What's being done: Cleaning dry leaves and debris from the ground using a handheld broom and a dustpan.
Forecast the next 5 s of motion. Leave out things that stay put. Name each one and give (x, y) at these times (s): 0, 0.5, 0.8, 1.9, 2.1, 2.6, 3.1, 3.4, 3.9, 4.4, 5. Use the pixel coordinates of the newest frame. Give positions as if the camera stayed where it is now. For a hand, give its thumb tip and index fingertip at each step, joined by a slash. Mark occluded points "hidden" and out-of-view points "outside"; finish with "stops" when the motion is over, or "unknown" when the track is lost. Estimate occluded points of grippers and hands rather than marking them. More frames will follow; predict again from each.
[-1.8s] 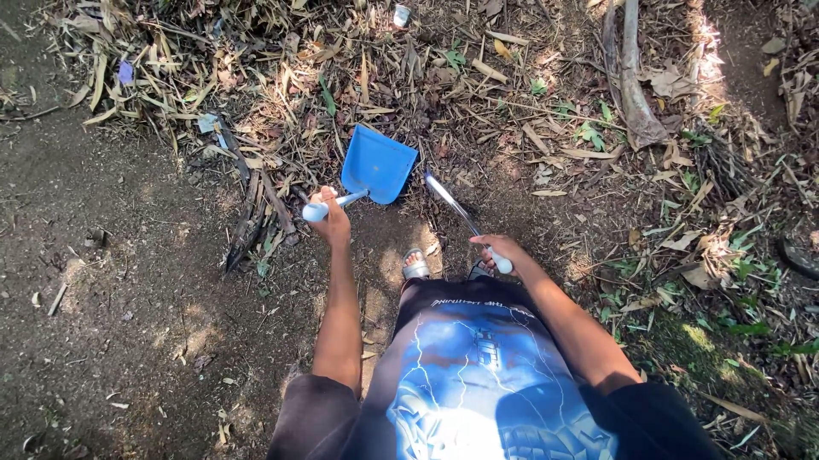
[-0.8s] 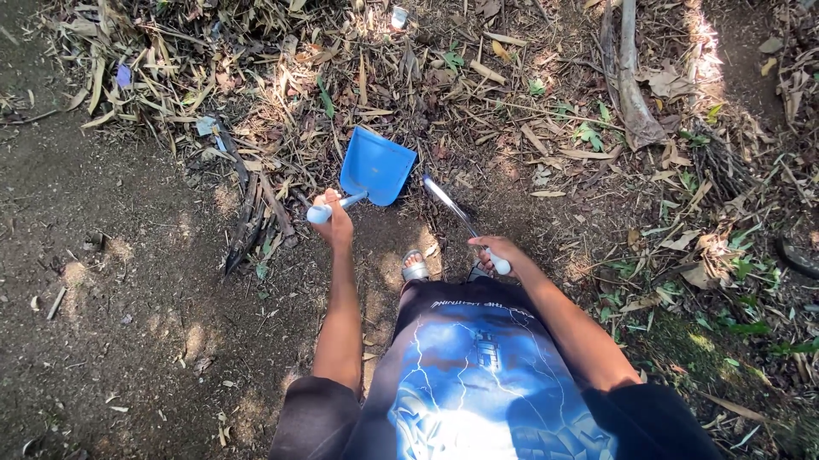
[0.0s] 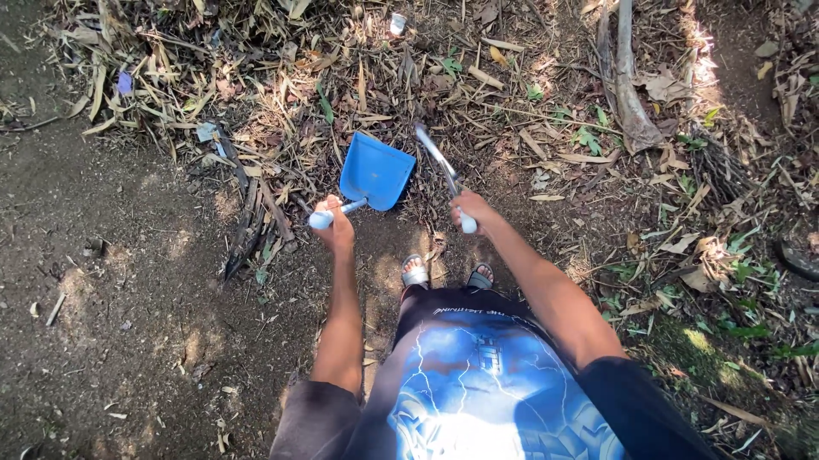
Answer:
blue long-handled dustpan: (375, 174) (369, 173) (365, 162) (414, 195) (413, 198) (414, 204) (404, 233) (401, 246) (410, 258) (410, 317) (359, 307)
purple and white broom with metal handle: (440, 160) (402, 130) (385, 130) (420, 190) (424, 192) (444, 195) (426, 163) (414, 141) (458, 161) (443, 188) (412, 197)
left hand: (330, 196)/(337, 202) (336, 202)/(341, 205) (327, 198)/(335, 201) (365, 199)/(376, 209) (369, 188)/(377, 198) (363, 195)/(365, 203) (357, 240)/(368, 245) (361, 254)/(374, 257) (352, 264)/(364, 272) (321, 417)/(330, 406) (299, 320)/(303, 325)
right hand: (451, 204)/(455, 201) (436, 196)/(441, 194) (438, 182)/(440, 182) (498, 180)/(485, 181) (494, 191)/(491, 184) (516, 173)/(499, 170) (544, 134)/(518, 132) (542, 127)/(517, 121) (561, 154)/(539, 146) (537, 170)/(517, 165) (515, 188)/(493, 178)

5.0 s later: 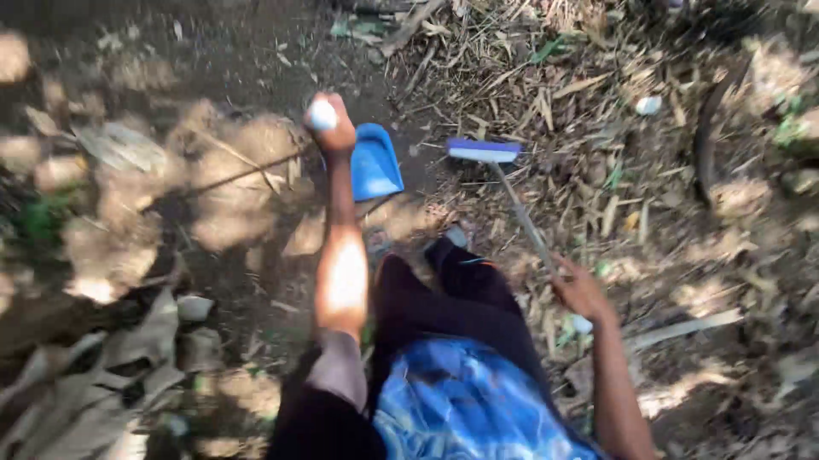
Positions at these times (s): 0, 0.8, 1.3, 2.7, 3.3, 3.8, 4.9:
blue long-handled dustpan: (372, 164) (348, 230) (277, 251) (429, 211) (448, 217) (477, 223) (477, 223)
purple and white broom with metal handle: (504, 183) (472, 227) (467, 214) (540, 315) (492, 275) (497, 249) (523, 255)
left hand: (333, 94)/(328, 101) (249, 104)/(250, 125) (64, 195)/(79, 202) (419, 180)/(415, 182) (453, 175)/(451, 178) (481, 169)/(473, 176) (469, 172)/(468, 177)
right hand: (558, 290)/(556, 263) (518, 309)/(516, 294) (503, 327)/(499, 335) (523, 354)/(519, 356) (483, 311)/(483, 319) (517, 353)/(522, 359) (525, 363)/(525, 367)

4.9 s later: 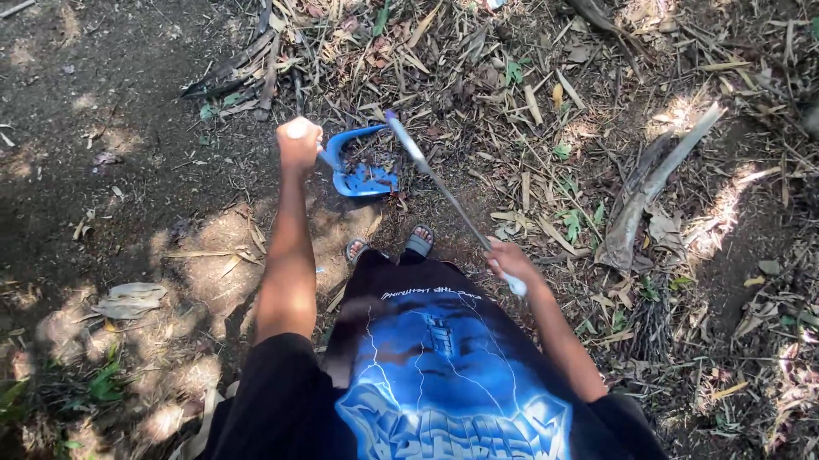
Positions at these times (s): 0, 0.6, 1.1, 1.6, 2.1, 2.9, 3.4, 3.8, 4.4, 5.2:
blue long-handled dustpan: (356, 164) (358, 165) (357, 158) (355, 165) (364, 137) outside outside outside outside (437, 9)
purple and white broom with metal handle: (426, 169) (422, 164) (473, 185) (396, 169) (440, 126) (443, 79) (417, 69) (454, 98) (427, 120) (496, 233)
clump of dry leaves and dirt: (371, 157) (372, 160) (371, 153) (361, 159) (380, 119) outside outside hidden hidden hidden
left hand: (317, 128)/(320, 133) (322, 134)/(322, 139) (315, 131)/(317, 138) (323, 141)/(321, 144) (239, 76)/(236, 84) outside outside outside outside outside
right hand: (484, 254)/(486, 257) (452, 244)/(458, 242) (486, 248)/(484, 248) (432, 225)/(435, 226) (493, 229)/(495, 228) (453, 148)/(450, 156) (424, 155)/(421, 162) (445, 184)/(442, 193) (405, 156)/(404, 160) (448, 272)/(443, 274)

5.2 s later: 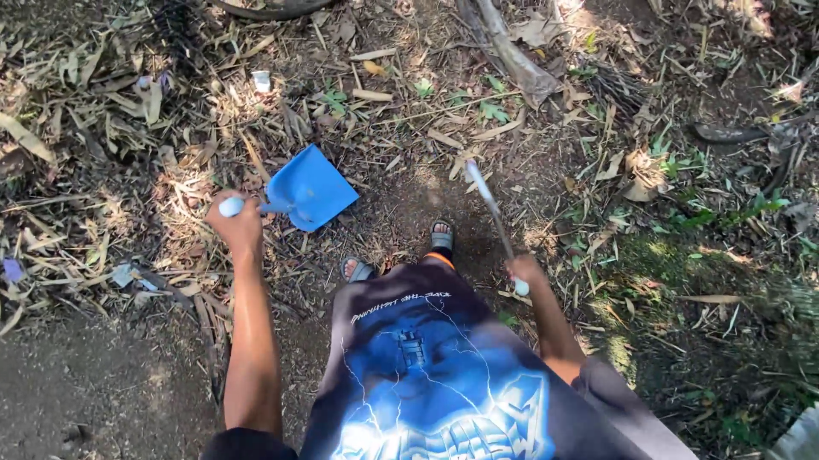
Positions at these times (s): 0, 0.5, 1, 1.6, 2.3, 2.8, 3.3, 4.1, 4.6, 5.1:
blue long-handled dustpan: (307, 189) (341, 182) (354, 188) (361, 179) (335, 195) (323, 198) (289, 219) (224, 393) outside outside
purple and white broom with metal handle: (490, 202) (458, 158) (423, 143) (434, 130) (453, 141) (430, 168) (290, 177) (256, 192) (279, 307) (262, 351)
left hand: (253, 196)/(245, 194) (288, 199)/(283, 197) (304, 172)/(301, 172) (320, 205)/(317, 205) (286, 208)/(284, 207) (286, 199)/(283, 199) (241, 218)/(239, 219) outside (243, 379)/(242, 378) outside
right hand: (504, 261)/(503, 265) (464, 220)/(465, 215) (508, 219)/(502, 217) (464, 186)/(466, 181) (477, 182)/(484, 184) (444, 207)/(443, 209) (395, 212)/(401, 213) (351, 200)/(355, 205) (348, 245)/(355, 241) (301, 285)/(308, 284)

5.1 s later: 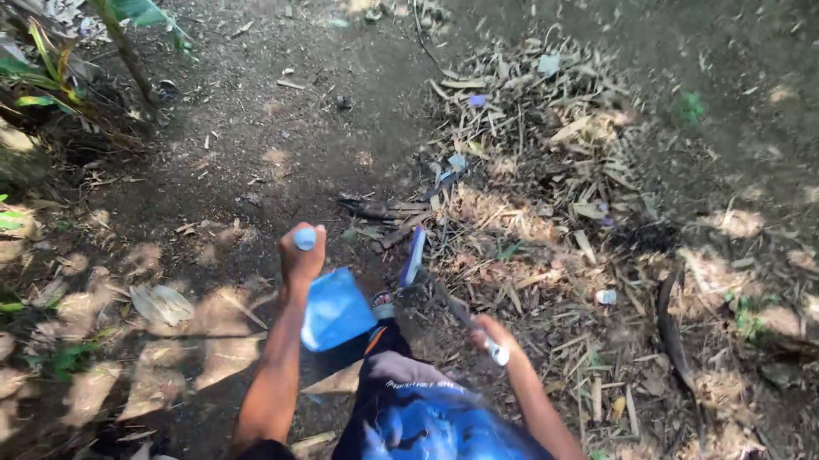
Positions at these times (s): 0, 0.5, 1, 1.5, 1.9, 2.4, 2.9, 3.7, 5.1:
blue long-handled dustpan: (335, 309) (308, 188) (312, 77) outside outside outside outside outside outside
purple and white broom with metal handle: (422, 271) (410, 171) (417, 116) (449, 42) outside outside outside outside outside
left hand: (327, 231)/(322, 240) (246, 120)/(245, 133) outside outside outside outside outside outside outside
right hand: (475, 318)/(475, 324) (430, 199)/(431, 208) (450, 141)/(449, 145) (466, 71)/(467, 77) (433, 11)/(438, 13) outside outside outside outside

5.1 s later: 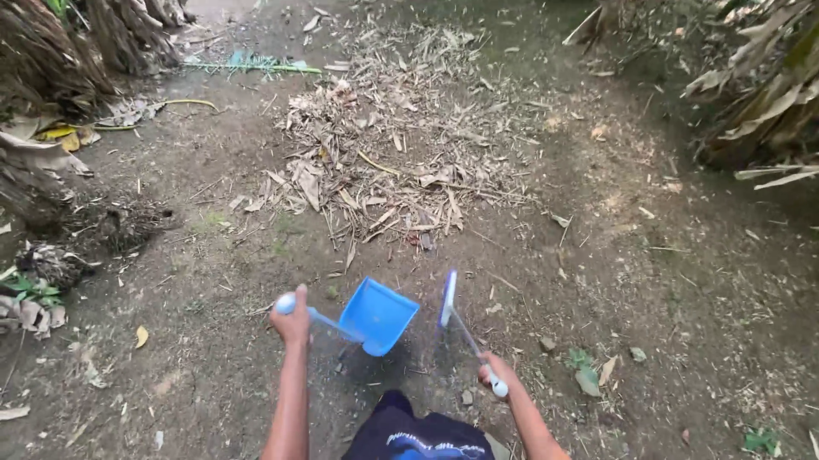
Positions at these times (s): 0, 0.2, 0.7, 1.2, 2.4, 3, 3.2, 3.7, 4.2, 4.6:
blue long-handled dustpan: (376, 317) (389, 287) (400, 225) (421, 196) (429, 128) (434, 125) (438, 131) (445, 117) (445, 125) (447, 118)
purple and white broom with metal handle: (453, 312) (450, 251) (475, 228) (502, 187) (457, 119) (473, 90) (473, 114) (447, 155) (462, 121) (504, 94)
long curved yellow stalk: (376, 165) (376, 165) (376, 165) (376, 165) (376, 165) (376, 165) (376, 165) (407, 110) (406, 127) (406, 127)
bunch of pale dry leaves and twigs: (429, 194) (429, 194) (429, 194) (429, 194) (429, 194) (429, 194) (462, 115) (460, 131) (454, 114) (452, 114)
left hand: (302, 286)/(300, 294) (327, 241)/(324, 251) (374, 183)/(368, 189) (394, 150)/(393, 158) (406, 113)/(404, 122) (415, 118)/(418, 123) (414, 128)/(417, 134) (424, 115)/(430, 121) stops
right hand: (478, 353)/(481, 361) (480, 327)/(478, 334) (501, 279)/(504, 283) (535, 233)/(536, 236) (498, 140)/(500, 144) (511, 117)/(515, 114) (507, 130)/(509, 129) (513, 135)/(513, 135) (532, 112)/(528, 116) (536, 109)/(537, 112)

